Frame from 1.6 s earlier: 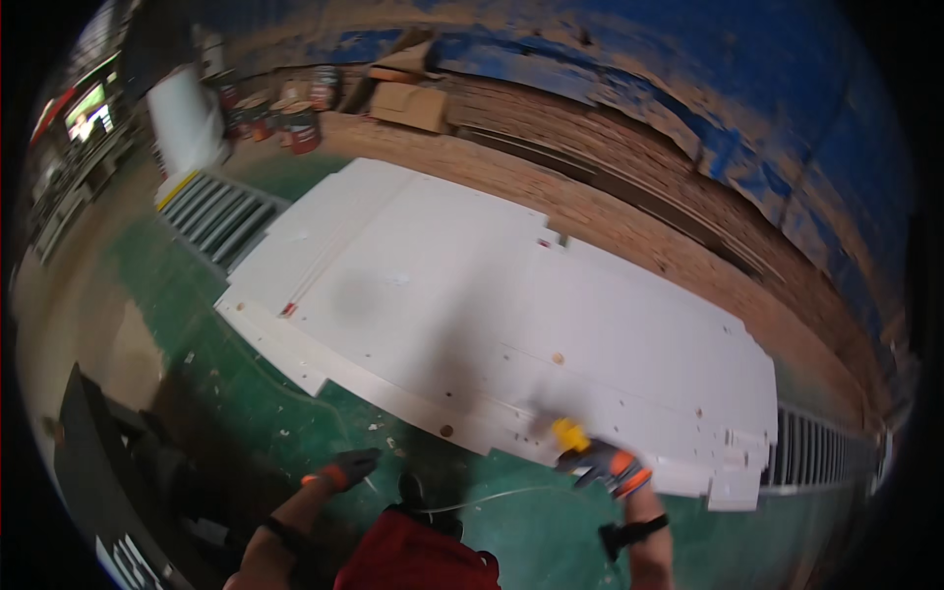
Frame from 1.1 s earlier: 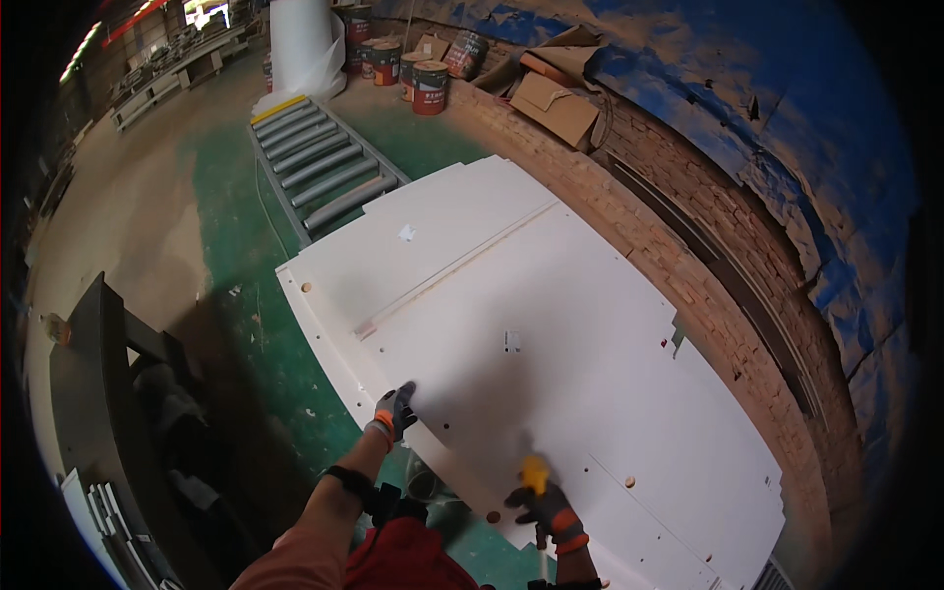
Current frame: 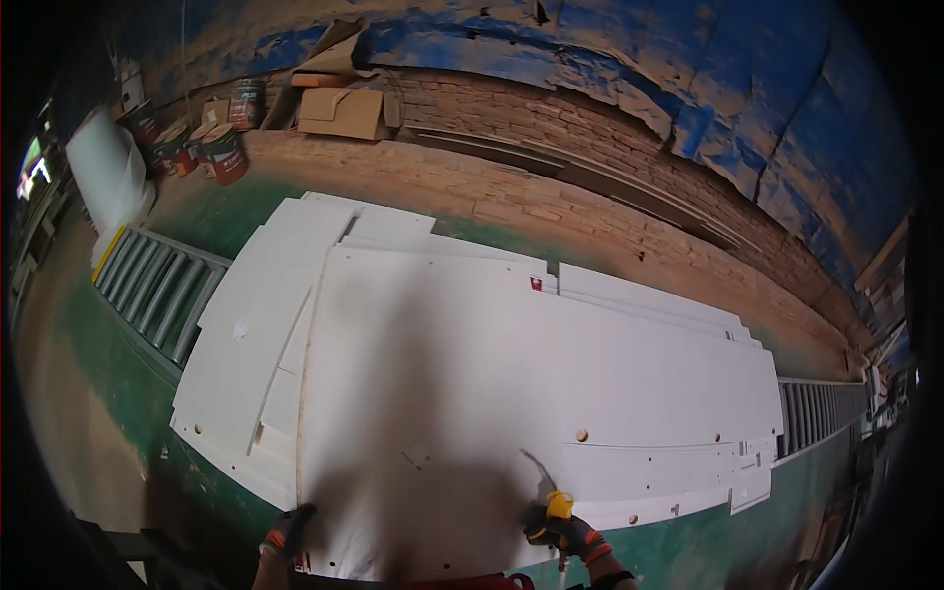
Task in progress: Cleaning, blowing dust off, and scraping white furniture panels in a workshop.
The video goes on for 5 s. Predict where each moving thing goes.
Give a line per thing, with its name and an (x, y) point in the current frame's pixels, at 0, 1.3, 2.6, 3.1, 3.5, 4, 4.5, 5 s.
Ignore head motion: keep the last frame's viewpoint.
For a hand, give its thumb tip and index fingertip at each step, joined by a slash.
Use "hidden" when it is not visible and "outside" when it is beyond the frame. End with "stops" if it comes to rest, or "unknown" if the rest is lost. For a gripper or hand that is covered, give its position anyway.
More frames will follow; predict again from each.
yellow air blow gun: (559, 504) (689, 540) (609, 490) hidden hidden hidden hidden hidden
wide white grooved panel: (425, 406) (444, 421) (423, 416) (454, 447) outside hidden hidden hidden
left hand: (307, 510)/(311, 508) (300, 503)/(299, 497) (310, 453)/(321, 479) (333, 513)/(340, 518) outside unknown
right hand: (548, 525)/(535, 516) (675, 541)/(660, 536) (598, 497)/(586, 496) (588, 481)/(582, 486) (608, 474)/(601, 485) (521, 568)/(511, 557) outside outside

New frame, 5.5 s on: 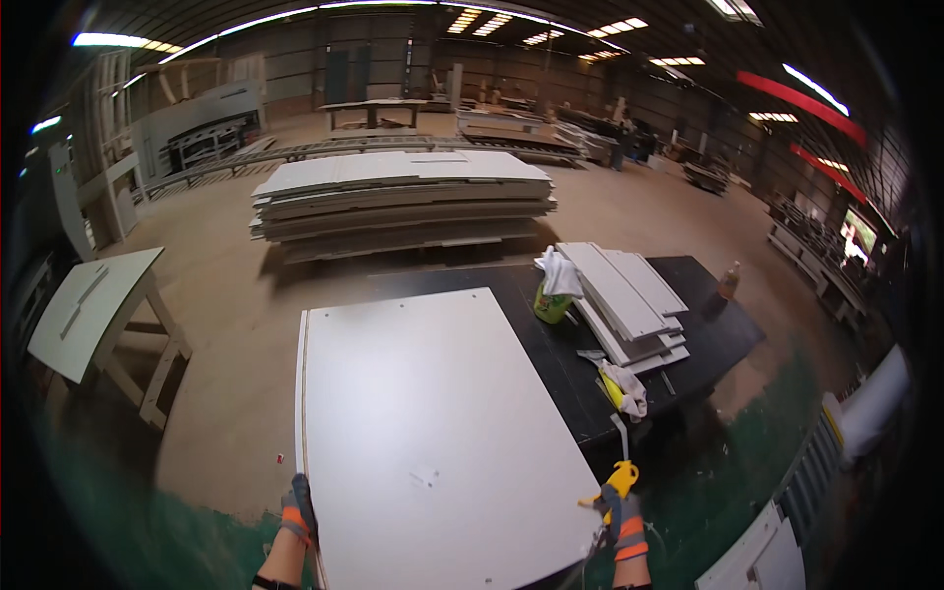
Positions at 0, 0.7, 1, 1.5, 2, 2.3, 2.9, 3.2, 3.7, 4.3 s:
yellow air blow gun: (622, 478) outside outside hidden outside outside outside outside outside outside
wide white grooved panel: (435, 435) (476, 374) (481, 382) (688, 487) stops
left hand: (297, 475)/(317, 488) (348, 377)/(365, 389) (356, 360)/(347, 354) (627, 521)/(636, 512) outside/(729, 583) (724, 579)/(744, 574) outside (712, 587)/(737, 587) (756, 540)/(761, 554) (760, 532)/(749, 536)
right hand: (606, 491)/(605, 493) outside outside unknown

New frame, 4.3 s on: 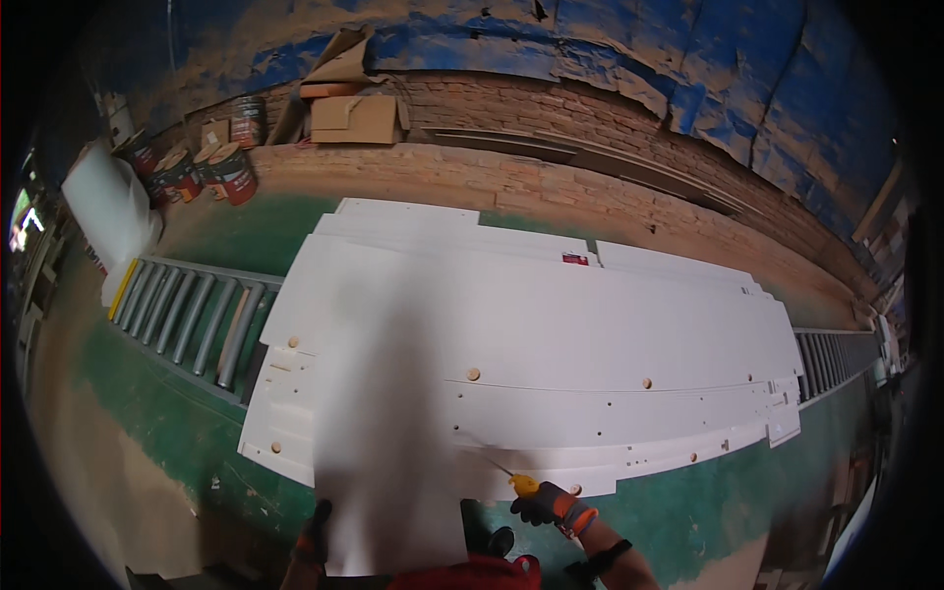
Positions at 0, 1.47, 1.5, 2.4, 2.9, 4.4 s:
yellow air blow gun: (524, 485) (617, 417) stops
narrow white panel: (386, 406) (595, 379) (619, 382) hidden hidden hidden
left hand: (323, 505)/(333, 507) (433, 452)/(427, 440) (441, 453)/(435, 441) outside outside unknown
right hand: (523, 501)/(514, 502) (594, 492)/(580, 503) (611, 503)/(594, 513) unknown

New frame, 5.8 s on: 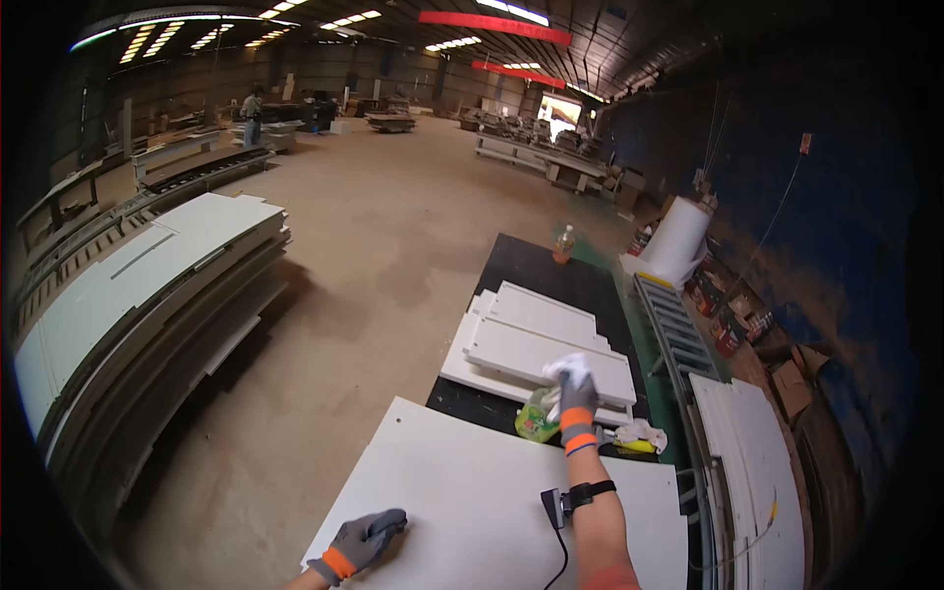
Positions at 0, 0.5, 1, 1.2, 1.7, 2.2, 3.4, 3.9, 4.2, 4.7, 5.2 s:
white folded cloth: (568, 372) (503, 487) (497, 471) (550, 511) (511, 522) (507, 520) (569, 473) stops
left hand: (386, 531)/(393, 518) (490, 485)/(497, 478) (501, 476)/(499, 478) (515, 533)/(549, 503) (469, 531)/(465, 507) (491, 511)/(503, 502) (516, 475)/(519, 459) (308, 381)/(296, 330) (495, 424)/(470, 383) (538, 446)/(557, 424) (538, 430)/(560, 425)
right hand: (546, 375)/(557, 362) (539, 477)/(511, 467) (567, 488)/(543, 481) (579, 498)/(524, 488) (580, 494)/(511, 488) (535, 514)/(552, 471) (596, 465)/(570, 456) (594, 467)/(568, 458) (593, 468)/(569, 459) (596, 467)/(567, 458) (603, 467)/(578, 453)

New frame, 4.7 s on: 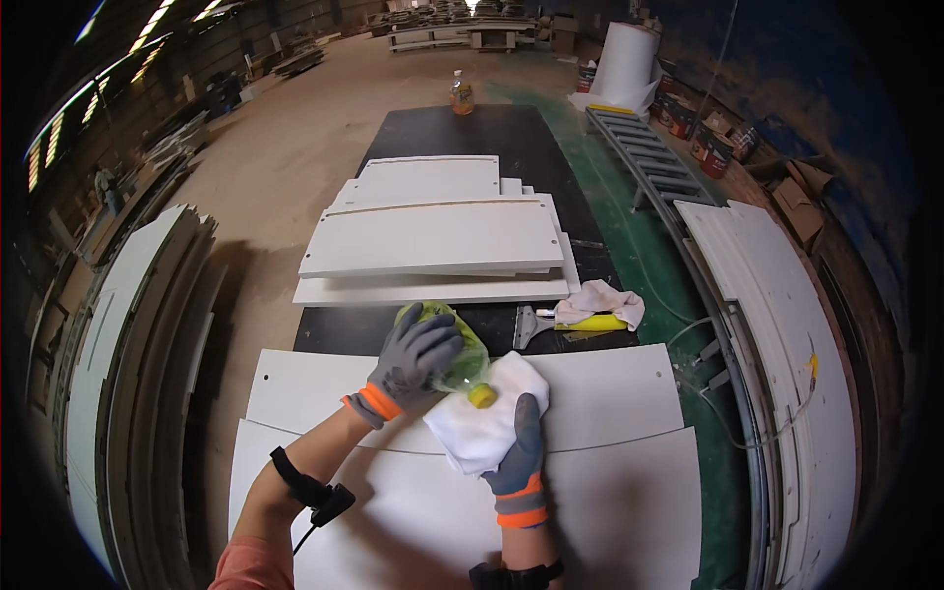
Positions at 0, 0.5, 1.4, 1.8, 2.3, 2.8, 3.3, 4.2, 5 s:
white folded cloth: (487, 416) (484, 411) (540, 410) (608, 486) (674, 424) (413, 466) (696, 505) (613, 492) (262, 576)
green bottle with yellow cap: (447, 350) (420, 320) (396, 318) (380, 314) stops
left hand: (445, 369)/(457, 335) (429, 350)/(458, 338) (408, 331)/(385, 292) (362, 337)/(323, 298) (276, 462)/(268, 429) (276, 463)/(265, 431) (275, 460)/(263, 427) (266, 476)/(253, 446) (281, 587)/(268, 562)
right hand: (530, 399)/(496, 380) (540, 400)/(509, 372) (597, 411)/(558, 380) (575, 512)/(596, 469) (640, 435)/(664, 422) (414, 484)/(441, 444) (672, 517)/(705, 500) (589, 513)/(623, 482) outside/(243, 570)

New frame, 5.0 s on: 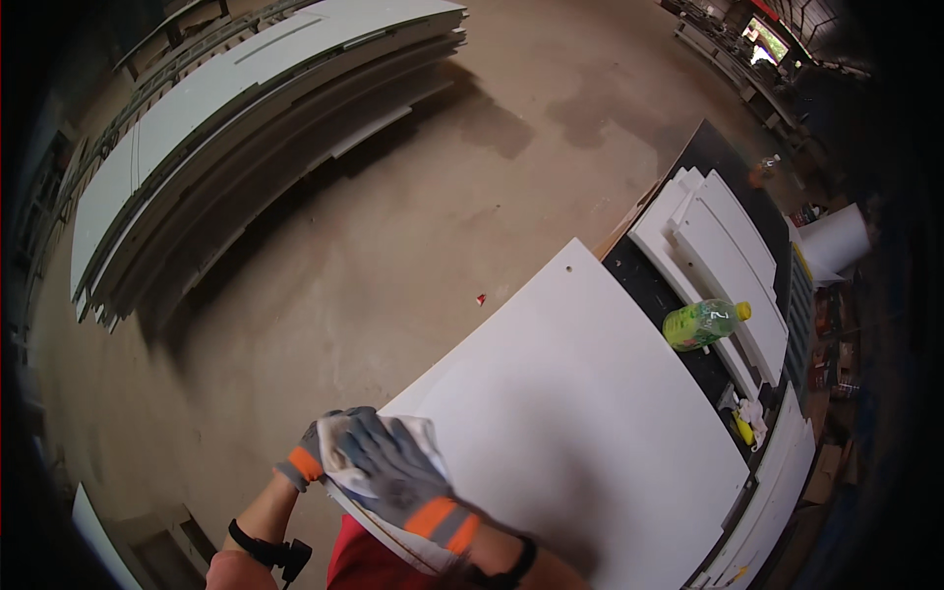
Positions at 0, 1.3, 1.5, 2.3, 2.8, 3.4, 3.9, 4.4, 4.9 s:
narrow white panel: (546, 494) (546, 494) (546, 494) (557, 478) (525, 460) (603, 408) (534, 483) (508, 481) (508, 481)
white folded cloth: (376, 450) (415, 470) (382, 426) (678, 585) (684, 540) (784, 532) outside outside outside
left hand: (364, 457)/(372, 423) (273, 396)/(278, 380) (290, 389)/(295, 374) (488, 303)/(481, 300) (418, 268)/(401, 278) (409, 169)/(430, 188) (367, 354)/(361, 319) (275, 283)/(272, 267) (582, 414)/(597, 393)
right hand: (361, 472)/(352, 430) (393, 499)/(390, 456) (357, 460)/(356, 417) (674, 581)/(685, 581) (699, 530)/(680, 532) (795, 533)/(790, 518) outside outside outside

